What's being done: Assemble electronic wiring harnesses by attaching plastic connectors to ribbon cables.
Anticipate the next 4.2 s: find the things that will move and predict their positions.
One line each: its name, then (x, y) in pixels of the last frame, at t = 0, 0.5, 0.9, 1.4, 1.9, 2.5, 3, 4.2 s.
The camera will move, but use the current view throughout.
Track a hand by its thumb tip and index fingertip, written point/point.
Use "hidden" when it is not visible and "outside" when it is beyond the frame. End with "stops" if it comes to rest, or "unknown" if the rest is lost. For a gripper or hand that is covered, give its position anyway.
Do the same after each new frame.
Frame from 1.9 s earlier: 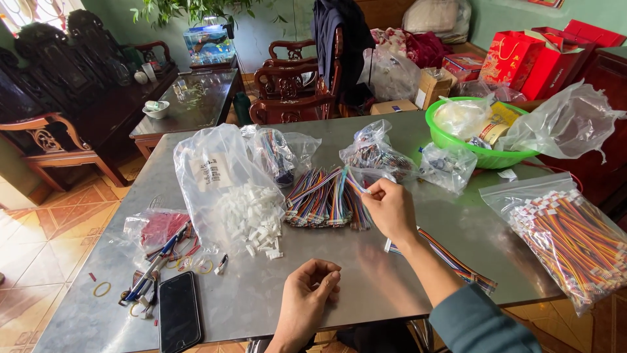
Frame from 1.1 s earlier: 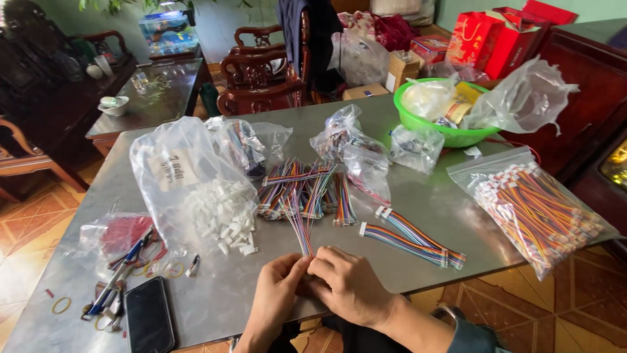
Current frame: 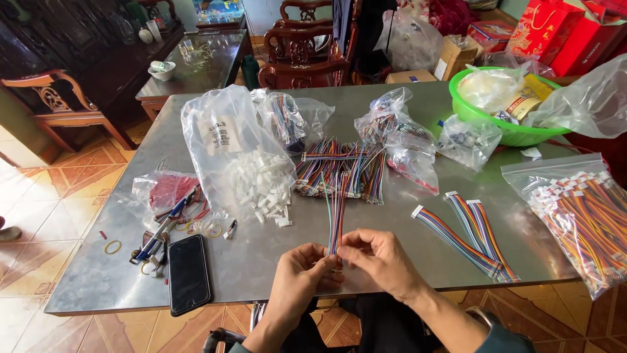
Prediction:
multicolored ribbon cable: (335, 227) (342, 232) (352, 230) (370, 237) (366, 268) (356, 288) (369, 292) (356, 235)
left hand: (337, 257)/(334, 261) (338, 257)/(337, 264) (345, 263)/(347, 271) (352, 270)/(350, 277) (347, 251)/(347, 248) (344, 251)/(339, 258) (340, 247)/(331, 255) (298, 232)/(297, 231)
right hand: (338, 251)/(336, 251) (348, 249)/(341, 252) (337, 257)/(335, 256) (357, 234)/(355, 232) (354, 242)/(358, 248) (336, 266)/(335, 270) (339, 262)/(349, 271) (355, 240)/(360, 252)

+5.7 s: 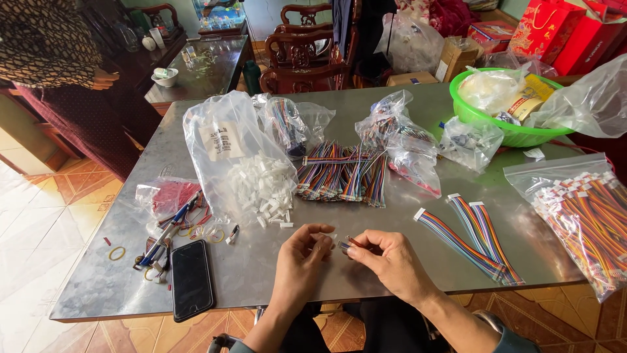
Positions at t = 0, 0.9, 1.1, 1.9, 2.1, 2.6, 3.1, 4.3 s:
multicolored ribbon cable: (351, 246) (351, 245) (351, 244) (358, 235) (358, 233) (350, 242) (350, 243) (354, 247)
left hand: (327, 239)/(332, 231) (342, 241)/(344, 251) (338, 238)/(340, 248) (331, 247)/(326, 246) (330, 246)/(331, 233) (332, 239)/(336, 231) (334, 241)/(338, 234) (336, 249)/(342, 240)
right hand: (349, 249)/(354, 260) (345, 250)/(347, 261) (345, 247)/(342, 254) (356, 238)/(355, 248) (358, 237)/(355, 246) (350, 245)/(349, 254) (351, 247)/(349, 253) (350, 250)/(354, 264)

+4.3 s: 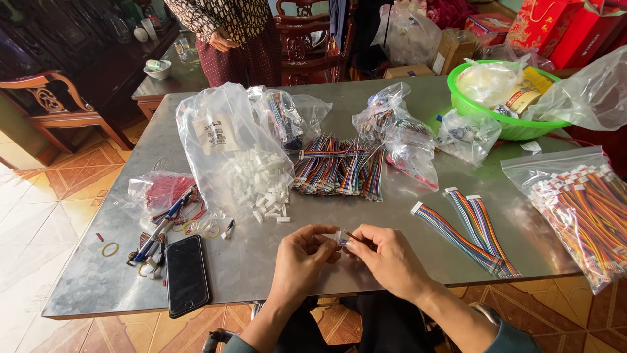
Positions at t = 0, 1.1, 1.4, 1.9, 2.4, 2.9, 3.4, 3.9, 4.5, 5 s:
right hand: (347, 243)/(351, 258) (345, 249)/(350, 257) (347, 244)/(348, 252) (344, 242)/(342, 249) (345, 243)/(345, 252) (342, 246)/(344, 256) (343, 245)/(344, 255) (343, 244)/(342, 255) (342, 248)/(343, 256) (346, 246)/(349, 255)

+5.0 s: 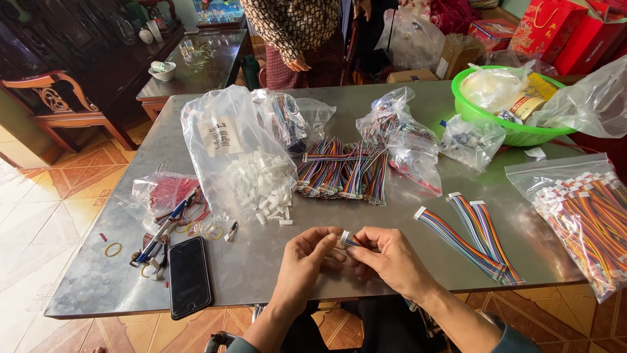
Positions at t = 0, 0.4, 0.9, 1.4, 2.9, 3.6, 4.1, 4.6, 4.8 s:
multicolored ribbon cable: (356, 244) (349, 245) (352, 243) (353, 245) (375, 277) (360, 244) (361, 255) (378, 275) (378, 276)
left hand: (334, 236)/(342, 233) (338, 237)/(337, 252) (335, 233)/(336, 252) (337, 234)/(336, 250) (341, 242)/(344, 231) (344, 243)/(348, 235) (343, 237)/(347, 241) (340, 238)/(343, 250) (340, 237)/(340, 251)
right hand: (349, 249)/(351, 258) (346, 246)/(343, 257) (344, 246)/(345, 256) (347, 253)/(349, 260) (348, 244)/(351, 257) (344, 248)/(345, 256) (341, 266)/(354, 268) (344, 258)/(339, 262) (345, 259)/(355, 265)

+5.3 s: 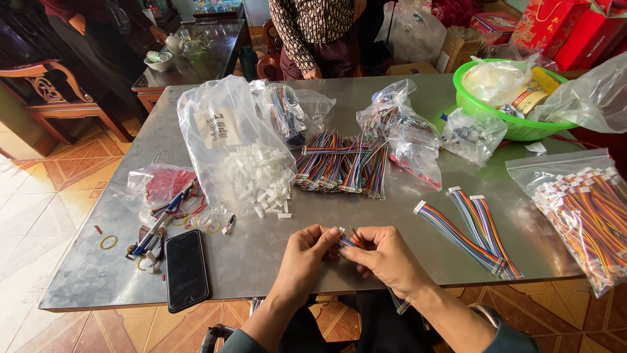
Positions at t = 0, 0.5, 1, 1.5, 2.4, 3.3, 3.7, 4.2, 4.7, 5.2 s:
multicolored ribbon cable: (357, 245) (357, 243) (357, 245) (377, 273) (380, 271) (360, 237) (359, 237) stops
right hand: (341, 248)/(355, 257) (345, 249)/(363, 256) (344, 249)/(361, 255) (343, 247)/(350, 252) (348, 247)/(356, 250) (352, 239)/(361, 251) (346, 244)/(358, 249) stops

